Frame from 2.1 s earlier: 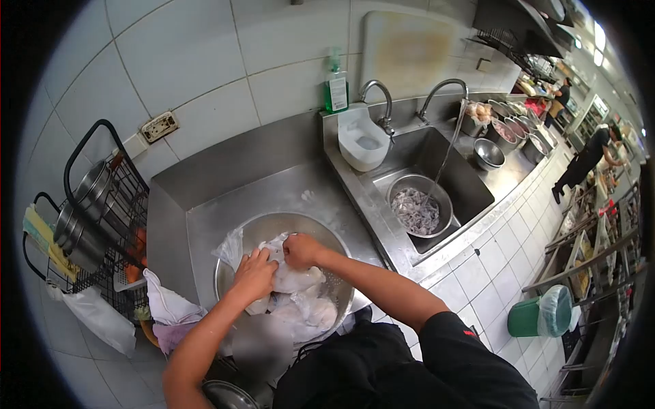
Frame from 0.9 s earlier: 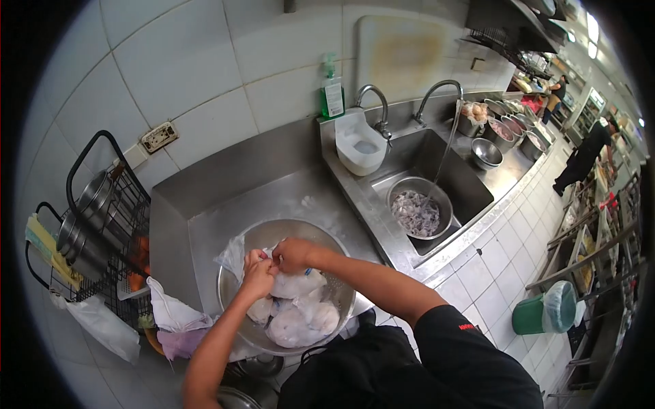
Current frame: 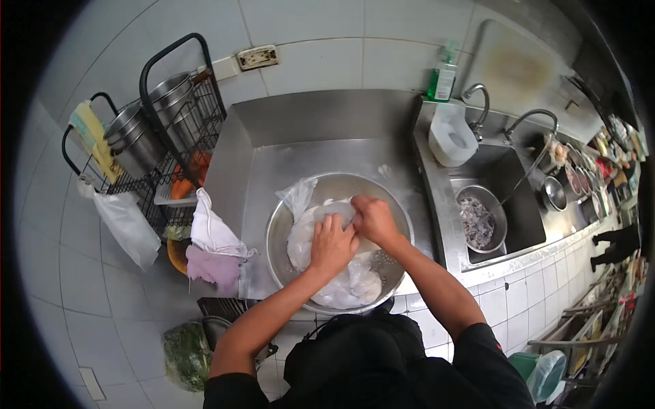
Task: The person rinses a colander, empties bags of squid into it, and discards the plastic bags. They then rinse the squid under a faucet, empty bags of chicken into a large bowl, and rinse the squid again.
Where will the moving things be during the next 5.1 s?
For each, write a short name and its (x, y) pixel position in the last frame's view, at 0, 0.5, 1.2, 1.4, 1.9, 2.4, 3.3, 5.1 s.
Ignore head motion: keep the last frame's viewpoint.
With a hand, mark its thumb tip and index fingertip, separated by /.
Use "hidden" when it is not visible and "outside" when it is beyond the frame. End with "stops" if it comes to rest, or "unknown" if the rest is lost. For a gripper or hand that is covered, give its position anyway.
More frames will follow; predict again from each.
clear plastic chicken bag: (343, 220) (354, 223) (361, 210) (347, 212) (354, 223) (352, 237) (346, 238) (571, 360)
left hand: (355, 238)/(350, 230) (347, 261)/(341, 261) (350, 183)/(351, 185) (338, 201)/(330, 199) (352, 198)/(344, 195) (347, 288)/(344, 263) (320, 227)/(325, 210) (334, 242)/(315, 226)
right hand: (356, 214)/(358, 209) (376, 187)/(373, 182) (362, 237)/(365, 223) (367, 225)/(364, 223) (359, 173)/(353, 175) (387, 232)/(393, 222) (384, 256)/(374, 225) (566, 355)/(564, 355)

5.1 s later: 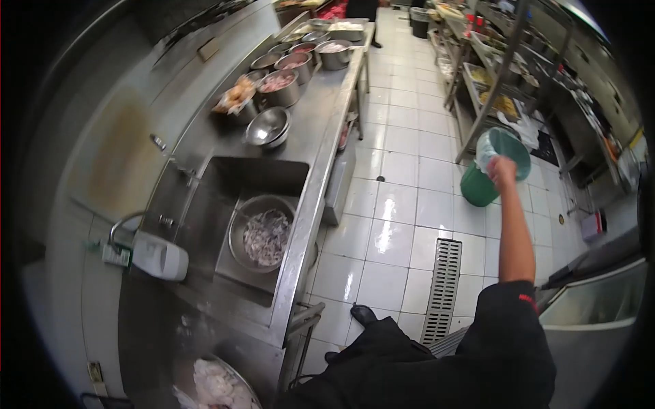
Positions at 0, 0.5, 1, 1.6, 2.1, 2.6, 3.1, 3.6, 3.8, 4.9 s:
clear plastic chicken bag: outside outside outside outside outside outside outside (193, 401) (192, 399) (185, 387)
left hand: (211, 405)/(199, 408) outside outside outside outside outside outside outside outside (179, 390)/(174, 385)
right hand: (480, 170)/(479, 175) (255, 321)/(249, 311) outside outside (212, 406)/(211, 403) (185, 408)/(184, 408) (172, 381)/(173, 382) (177, 365)/(179, 365) (187, 362)/(189, 363) (197, 375)/(199, 369)

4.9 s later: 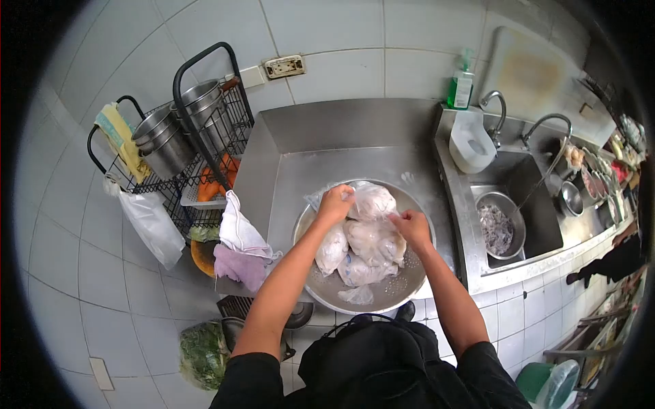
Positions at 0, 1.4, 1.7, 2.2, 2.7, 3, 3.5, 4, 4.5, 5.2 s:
clear plastic chicken bag: (370, 208) (369, 192) (365, 193) (383, 200) (455, 204) (541, 245) (550, 340) hidden hidden hidden
left hand: (355, 198)/(353, 189) (376, 189)/(373, 188) (376, 195)/(374, 191) (377, 190)/(374, 190) (459, 244)/(454, 234) (497, 241)/(489, 238) (502, 243)/(500, 246) (445, 226)/(443, 225) (340, 264)/(326, 253) (322, 221)/(320, 225)
right hand: (392, 218)/(400, 218) (398, 205)/(401, 199) (395, 207)/(395, 203) (424, 203)/(424, 202) (460, 221)/(460, 217) (539, 255)/(540, 251) (556, 340)/(556, 340) (564, 348)/(560, 348) (538, 254)/(537, 249) (355, 276)/(355, 264)

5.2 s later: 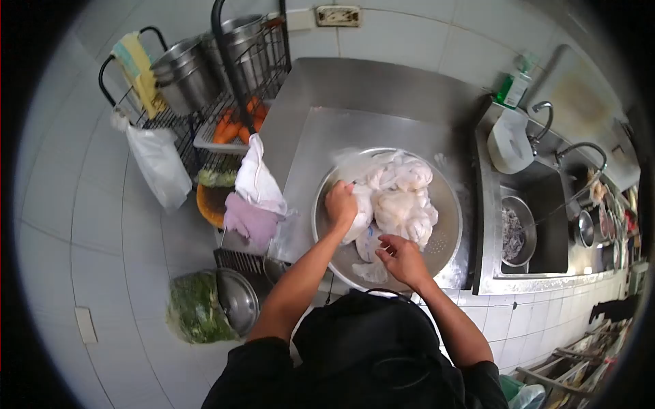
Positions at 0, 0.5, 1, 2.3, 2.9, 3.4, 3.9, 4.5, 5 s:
clear plastic chicken bag: (357, 210) (372, 210) (399, 246) (399, 260) (402, 258) (404, 256) (407, 244) (399, 222) (382, 215)
left hand: (351, 186)/(347, 190) (347, 181)/(357, 182) (410, 219)/(407, 205) (425, 230)/(415, 235) (427, 237)/(417, 242) (412, 265)/(412, 258) (424, 271)/(414, 254) (408, 255)/(403, 255) (372, 234)/(363, 237)
right hand: (380, 253)/(382, 239) (388, 214)/(383, 196) (401, 251)/(414, 229) (416, 244)/(419, 237) (412, 241)/(417, 234) (417, 250)/(422, 243) (422, 241)/(427, 230) (415, 195)/(414, 187) (403, 185)/(404, 186)

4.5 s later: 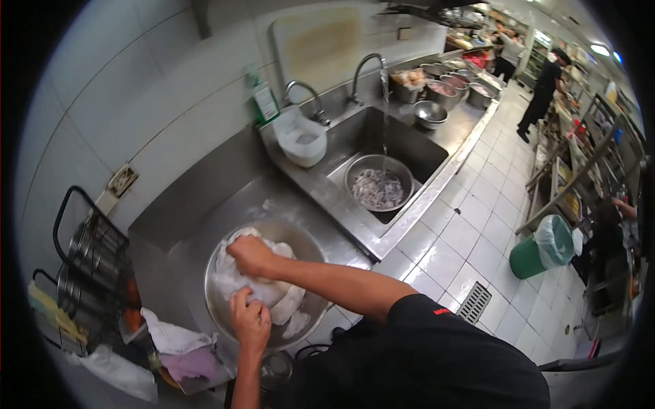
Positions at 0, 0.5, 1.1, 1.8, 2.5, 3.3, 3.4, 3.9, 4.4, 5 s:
clear plastic chicken bag: (258, 284) (242, 291) (233, 300) (235, 295) (252, 322) hidden hidden hidden hidden hidden
knotted clear plastic chicken bag: hidden hidden hidden hidden (287, 305) (234, 301) (225, 301) (256, 315) (258, 320) (268, 311)
left hand: (264, 305)/(261, 308) (228, 315)/(225, 321) (202, 288)/(203, 291) (224, 295)/(219, 291) (247, 329)/(236, 315) (236, 308)/(249, 295) (223, 309)/(234, 294) (243, 315)/(237, 314) (234, 311)/(233, 306) (253, 284)/(253, 284)
right hand: (242, 261)/(238, 257) (242, 257)/(243, 258) (251, 314)/(252, 308) (205, 272)/(208, 272) (299, 303)/(301, 299) (229, 281)/(224, 285) (245, 281)/(241, 285) (270, 325)/(265, 294) (274, 319)/(263, 303) (269, 299)/(260, 290)

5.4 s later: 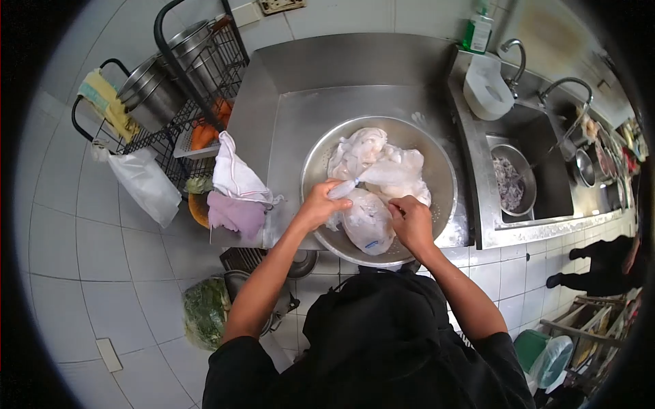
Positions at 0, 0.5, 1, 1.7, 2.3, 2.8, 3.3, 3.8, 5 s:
knotted clear plastic chicken bag: (366, 220) (360, 221) (365, 227) (372, 223) (378, 227) (382, 222) (382, 223) (381, 223) (358, 188)
left hand: (352, 206)/(354, 189) (337, 220)/(335, 212) (361, 210)/(359, 203) (370, 195)/(370, 187) (371, 198)/(373, 190) (371, 198)/(369, 192) (376, 196)/(372, 194) (364, 206)/(362, 200) (360, 210)/(353, 200)
right hand: (390, 210)/(391, 205) (373, 238)/(371, 205) (369, 225)/(369, 209) (380, 204)/(386, 204) (381, 207)/(388, 207) (385, 208)/(384, 199) (376, 198)/(378, 191) (378, 204)/(380, 200) (355, 179)/(352, 179)

